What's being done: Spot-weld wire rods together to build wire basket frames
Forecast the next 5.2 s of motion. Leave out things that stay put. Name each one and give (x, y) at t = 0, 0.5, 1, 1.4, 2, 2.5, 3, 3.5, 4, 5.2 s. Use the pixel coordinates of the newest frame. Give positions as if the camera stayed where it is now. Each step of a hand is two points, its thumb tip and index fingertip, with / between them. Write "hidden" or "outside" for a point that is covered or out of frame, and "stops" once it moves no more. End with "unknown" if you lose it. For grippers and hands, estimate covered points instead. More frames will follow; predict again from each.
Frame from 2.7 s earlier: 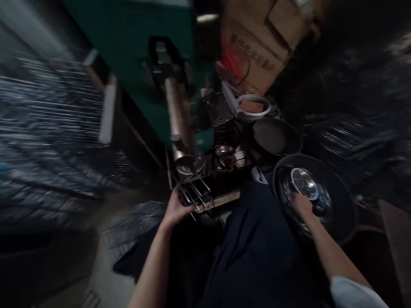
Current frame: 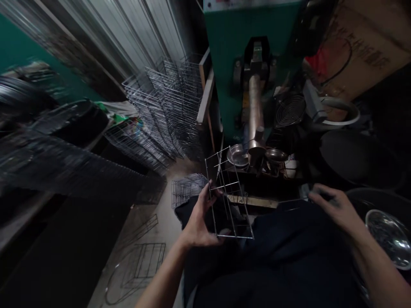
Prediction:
rectangular wire basket frame: (229, 193) (232, 193) (235, 184) (239, 180) (240, 178) (243, 176) (242, 174) (242, 174) stops
U-shaped wire rod: (283, 202) (271, 182) (259, 177) (255, 170) (253, 168) (254, 166) (254, 164) (254, 164) (255, 164) (257, 162)
left hand: (227, 231)/(209, 183) (230, 230)/(211, 181) (232, 216)/(216, 173) (236, 208)/(223, 169) (238, 204)/(225, 167) (239, 202)/(226, 166) (239, 201)/(226, 165) (239, 200)/(226, 164) stops
right hand: (309, 193)/(320, 202) (290, 176)/(309, 185) (281, 169)/(298, 176) (272, 163)/(286, 170) (271, 161)/(284, 167) (271, 159)/(284, 165) (271, 158)/(285, 163) (271, 158)/(283, 163) (271, 156)/(285, 162) (276, 154)/(289, 160)

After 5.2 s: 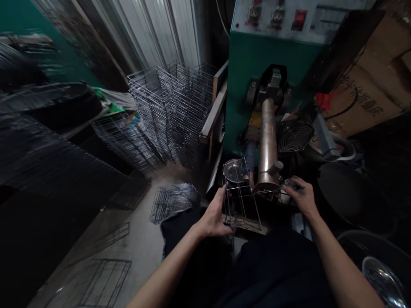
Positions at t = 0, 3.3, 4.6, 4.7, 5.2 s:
rectangular wire basket frame: (243, 197) (243, 203) (245, 216) stops
U-shaped wire rod: hidden (318, 178) (258, 205) stops
left hand: (235, 227)/(227, 183) (239, 237)/(228, 186) (237, 252)/(228, 206) (237, 253)/(227, 206) (238, 250)/(232, 206)
right hand: (281, 184)/(293, 192) (345, 181)/(351, 186) (282, 190)/(292, 198) stops

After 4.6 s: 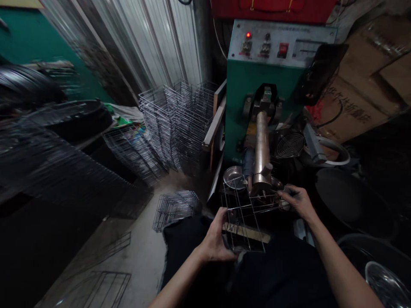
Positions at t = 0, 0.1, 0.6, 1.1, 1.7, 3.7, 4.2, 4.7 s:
rectangular wire basket frame: (245, 218) (245, 218) (246, 218) (245, 217) (241, 215) (229, 259) (236, 239) (236, 221)
left hand: (238, 254)/(228, 209) (238, 254)/(227, 208) (239, 251)/(232, 208) (239, 248)/(234, 209) (235, 245)/(232, 206) outside/(217, 239) outside/(227, 224) (233, 258)/(226, 209)

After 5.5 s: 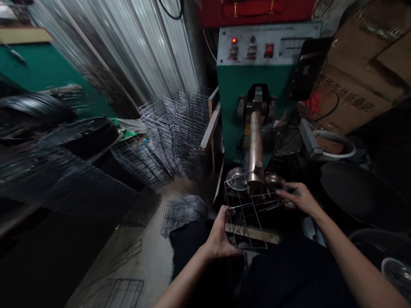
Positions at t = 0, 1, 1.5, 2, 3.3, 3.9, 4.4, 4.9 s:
rectangular wire basket frame: (246, 216) (247, 224) (244, 214) (242, 217) (242, 202) (243, 203) (240, 218) outside
U-shaped wire rod: (258, 197) hidden hidden hidden (257, 193) (259, 191) (265, 196) (268, 236)
U-shaped wire rod: (256, 205) hidden hidden hidden (257, 200) (259, 199) (268, 216) (271, 243)
left hand: (243, 251)/(230, 206) (244, 262)/(237, 208) (246, 263)/(237, 207) (243, 255)/(233, 211) (240, 230)/(230, 196) (240, 229)/(233, 194) (243, 255)/(228, 220) outside

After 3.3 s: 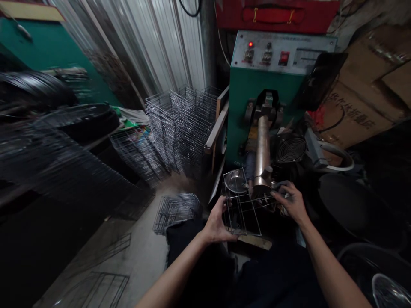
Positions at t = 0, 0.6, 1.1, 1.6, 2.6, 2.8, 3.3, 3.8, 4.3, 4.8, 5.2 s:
rectangular wire basket frame: (242, 205) (243, 206) (239, 221) outside outside outside outside outside outside outside outside
U-shaped wire rod: (258, 198) (260, 196) (267, 201) (269, 242) (259, 243) (257, 245) (255, 239) (253, 229) (255, 225) stops
U-shaped wire rod: (258, 204) (260, 203) (268, 221) (271, 250) (261, 251) (259, 253) (257, 246) (255, 235) (256, 230) stops
left hand: (238, 233)/(231, 198) (239, 232)/(234, 196) (240, 259)/(228, 222) outside (242, 218)/(242, 218) (239, 218)/(240, 218) (239, 214)/(239, 213) (238, 204)/(236, 204) (238, 202)/(237, 201) stops
right hand: (271, 192)/(280, 198) (279, 187)/(281, 195) (292, 199)/(291, 197) (292, 221)/(283, 215) (281, 232)/(272, 224) (280, 232)/(272, 225) (274, 223)/(270, 220) (270, 214)/(270, 211) (270, 210)/(270, 209) stops

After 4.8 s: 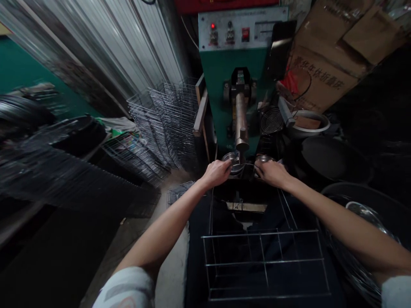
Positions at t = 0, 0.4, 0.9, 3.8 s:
rectangular wire basket frame: (264, 261) (266, 263) (265, 262) (201, 217)
U-shaped wire rod: (247, 182) (246, 182) (247, 183) (182, 162)
U-shaped wire rod: (249, 186) (248, 186) (249, 186) (186, 166)
left hand: (230, 168)/(230, 168) (231, 168)/(230, 169) (231, 168)/(231, 169) (192, 241)/(176, 223)
right hand: (256, 168)/(257, 169) (256, 168)/(257, 170) (257, 168)/(257, 169) (236, 246)/(246, 225)

